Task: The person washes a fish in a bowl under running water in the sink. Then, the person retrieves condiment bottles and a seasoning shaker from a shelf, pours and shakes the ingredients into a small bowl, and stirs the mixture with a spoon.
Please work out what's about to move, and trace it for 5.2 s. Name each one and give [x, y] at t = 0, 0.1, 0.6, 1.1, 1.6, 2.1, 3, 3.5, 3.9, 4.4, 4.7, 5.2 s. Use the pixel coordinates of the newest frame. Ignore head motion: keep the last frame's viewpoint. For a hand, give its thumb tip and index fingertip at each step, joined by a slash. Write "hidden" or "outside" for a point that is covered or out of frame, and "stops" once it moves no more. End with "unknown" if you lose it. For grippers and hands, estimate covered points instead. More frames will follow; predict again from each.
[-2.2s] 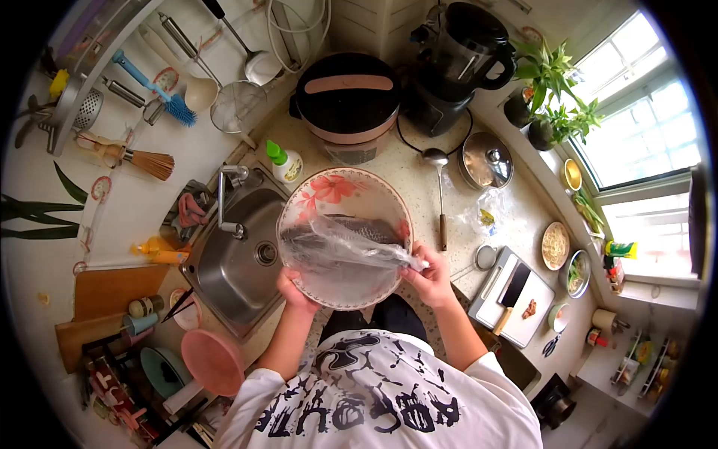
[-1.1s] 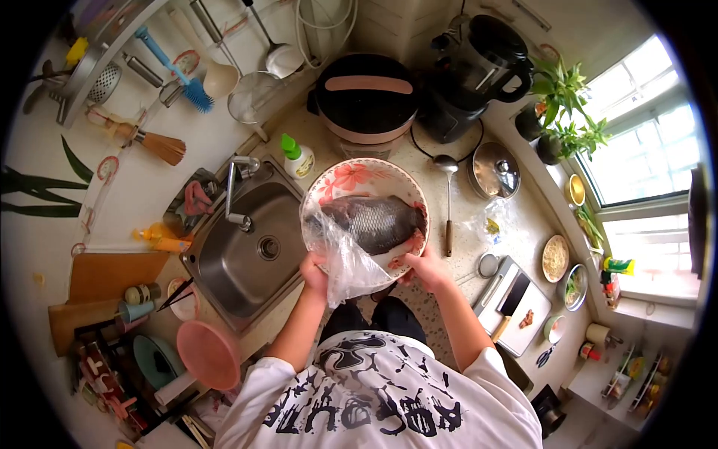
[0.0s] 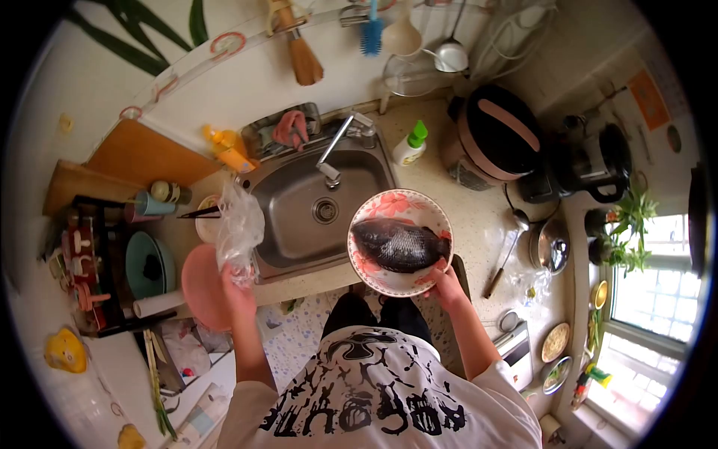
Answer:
floral-patterned large bowl: [401, 242] [383, 241] [341, 225] [331, 209] [336, 214] stops
whole dark fish: [399, 245] [382, 242] [341, 227] [331, 208] [335, 213] stops
clear plastic bag: [239, 229] [241, 252] [245, 279] [263, 279] [264, 273] [269, 269] [406, 289] [429, 352] [377, 375] [305, 340] [270, 320] hidden
left hand: [223, 265]/[229, 260] [224, 277]/[231, 274] [233, 299]/[237, 302] [250, 306]/[252, 302] [254, 299]/[253, 294] [258, 299]/[255, 279] [355, 280]/[371, 276] [409, 345]/[419, 324] [368, 358]/[379, 348] [275, 382]/[287, 371] [252, 393]/[261, 384] [245, 374]/[255, 364]
right hand: [427, 273]/[423, 265] [413, 267]/[410, 259] [371, 237]/[367, 235] [355, 218]/[353, 215] [363, 218]/[367, 215] [347, 155]/[352, 134] [452, 276]/[429, 256] [433, 362]/[448, 332] [376, 390]/[375, 366] [298, 342]/[303, 337] [264, 323]/[274, 315] [298, 337]/[298, 329]

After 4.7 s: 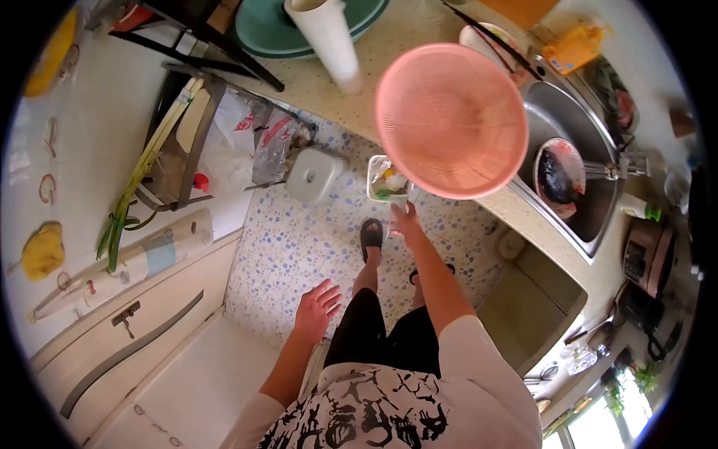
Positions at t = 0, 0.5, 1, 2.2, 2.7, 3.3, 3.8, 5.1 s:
whole dark fish: [555, 180] [555, 180] [555, 180] [561, 173] [565, 170] [566, 171] [570, 171] [574, 164]
left hand: [312, 289]/[329, 280] [360, 269]/[381, 261] [560, 199]/[544, 183] [539, 175]/[525, 180] [533, 173]/[520, 178] [531, 169]/[522, 171] [536, 171]/[527, 175] [542, 172]/[534, 166]
right hand: [393, 202]/[403, 200] [440, 257]/[443, 246] [594, 228]/[596, 221] [553, 186]/[570, 156] [559, 176]/[568, 158] [552, 165]/[565, 142] [556, 159]/[569, 143] [565, 170]/[581, 150]

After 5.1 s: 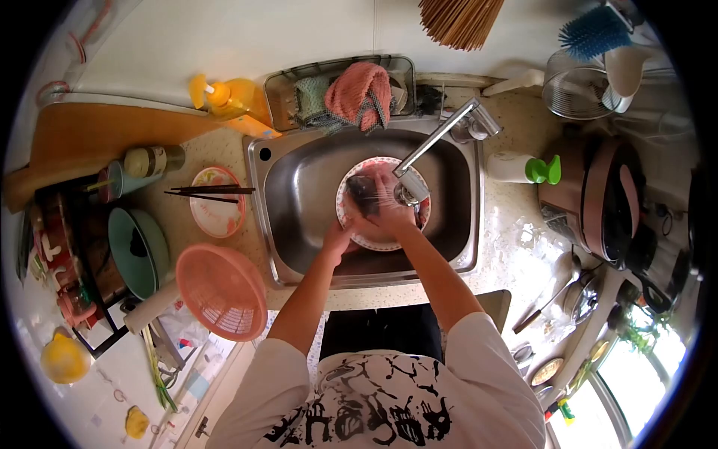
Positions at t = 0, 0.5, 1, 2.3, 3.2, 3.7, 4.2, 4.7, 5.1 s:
left hand: [355, 224]/[352, 216] [344, 245]/[343, 233] [346, 243]/[348, 232] [333, 271]/[337, 256] [330, 293]/[334, 278] [328, 295]/[332, 280] [324, 300]/[331, 284] [399, 339]/[405, 326] [441, 392]/[445, 384]
right hand: [366, 216]/[377, 174] [412, 241]/[411, 238] [409, 225]/[411, 222] [435, 162]/[429, 144] [430, 178]/[426, 146] [400, 253]/[400, 240] [402, 293]/[407, 287] [440, 386]/[442, 385] [404, 424]/[397, 424]

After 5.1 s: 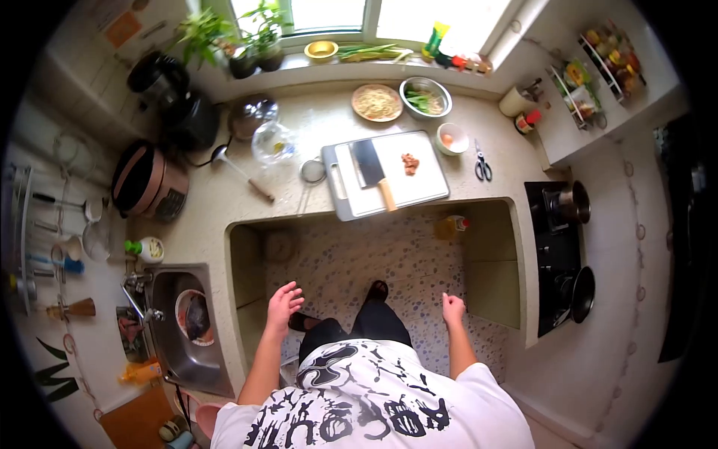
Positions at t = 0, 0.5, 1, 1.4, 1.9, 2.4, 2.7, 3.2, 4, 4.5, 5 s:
left hand: [291, 292]/[294, 284] [361, 252]/[356, 246] [347, 213]/[332, 215] [343, 205]/[331, 208] [337, 192]/[326, 194] [415, 171]/[413, 151] [495, 210]/[501, 198] [536, 239]/[540, 227] [361, 257]/[358, 254] [307, 267]/[311, 264] [309, 262]/[313, 260]
right hand: [442, 294]/[445, 302] [470, 290]/[472, 291] [442, 194]/[450, 185] [437, 190]/[448, 185] [433, 188]/[443, 183] [496, 243]/[497, 244] [524, 286]/[524, 288] [549, 263]/[549, 266] [436, 239]/[437, 243] [361, 208]/[349, 200] [361, 210]/[351, 204]

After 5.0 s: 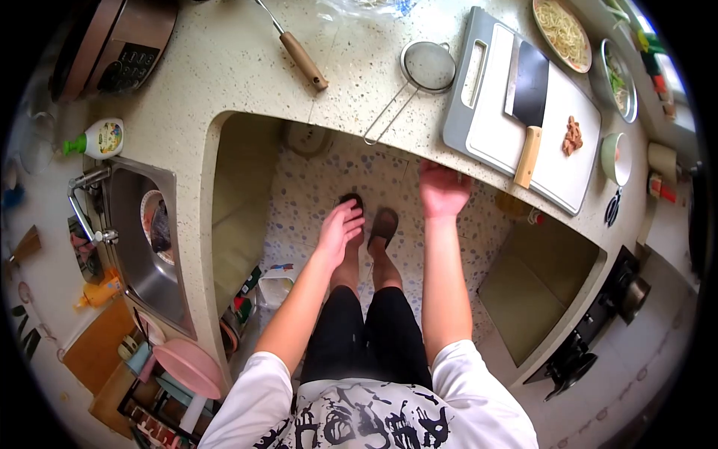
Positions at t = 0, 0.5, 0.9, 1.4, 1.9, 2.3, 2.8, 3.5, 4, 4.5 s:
cabinet door: [415, 157] [350, 190] [281, 171] [278, 170] [285, 166] [289, 164] [288, 165] [419, 172] stops
small gold metal bowl: hidden hidden [310, 123] hidden hidden hidden [332, 134] [531, 416] outside [92, 304]
left hand: [347, 210]/[353, 201] [364, 205]/[339, 171] [283, 207]/[273, 195] [283, 209]/[263, 184] [286, 208]/[269, 187] [291, 210]/[275, 187] [299, 210]/[277, 187] [403, 199]/[394, 181] [227, 381]/[255, 321] [111, 293]/[104, 277]
right hand: [468, 168]/[461, 152] [379, 246]/[356, 241] [393, 208]/[396, 192] [360, 140]/[364, 125] [363, 117]/[364, 104] [364, 111]/[363, 100] [380, 157]/[375, 149] [460, 299]/[460, 296] [291, 386]/[279, 389] [183, 342]/[169, 327]

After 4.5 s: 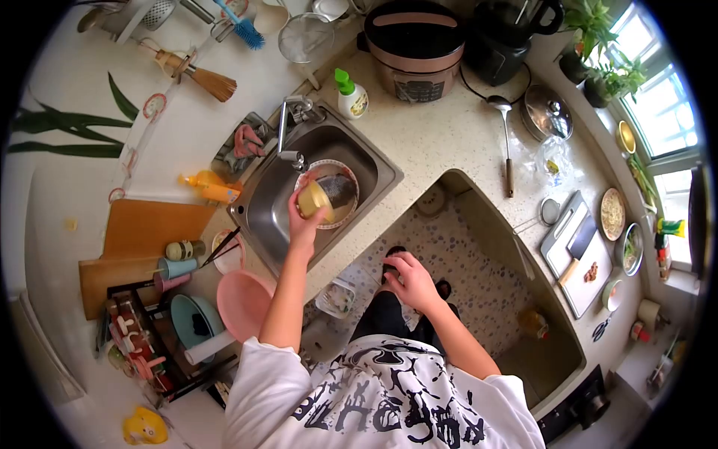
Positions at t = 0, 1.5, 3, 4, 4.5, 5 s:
small gold metal bowl: [314, 200] [546, 328] [613, 268] [602, 268] [617, 274] [617, 274]
left hand: [322, 206]/[304, 189] [535, 329]/[542, 298] [610, 261]/[609, 253] [604, 261]/[603, 252] [625, 266]/[627, 254] [640, 307]/[640, 302]
right hand: [389, 276]/[387, 261] [524, 331]/[517, 335] [607, 303]/[597, 300] [607, 306]/[601, 303] [617, 320]/[613, 318] [631, 364]/[632, 362]

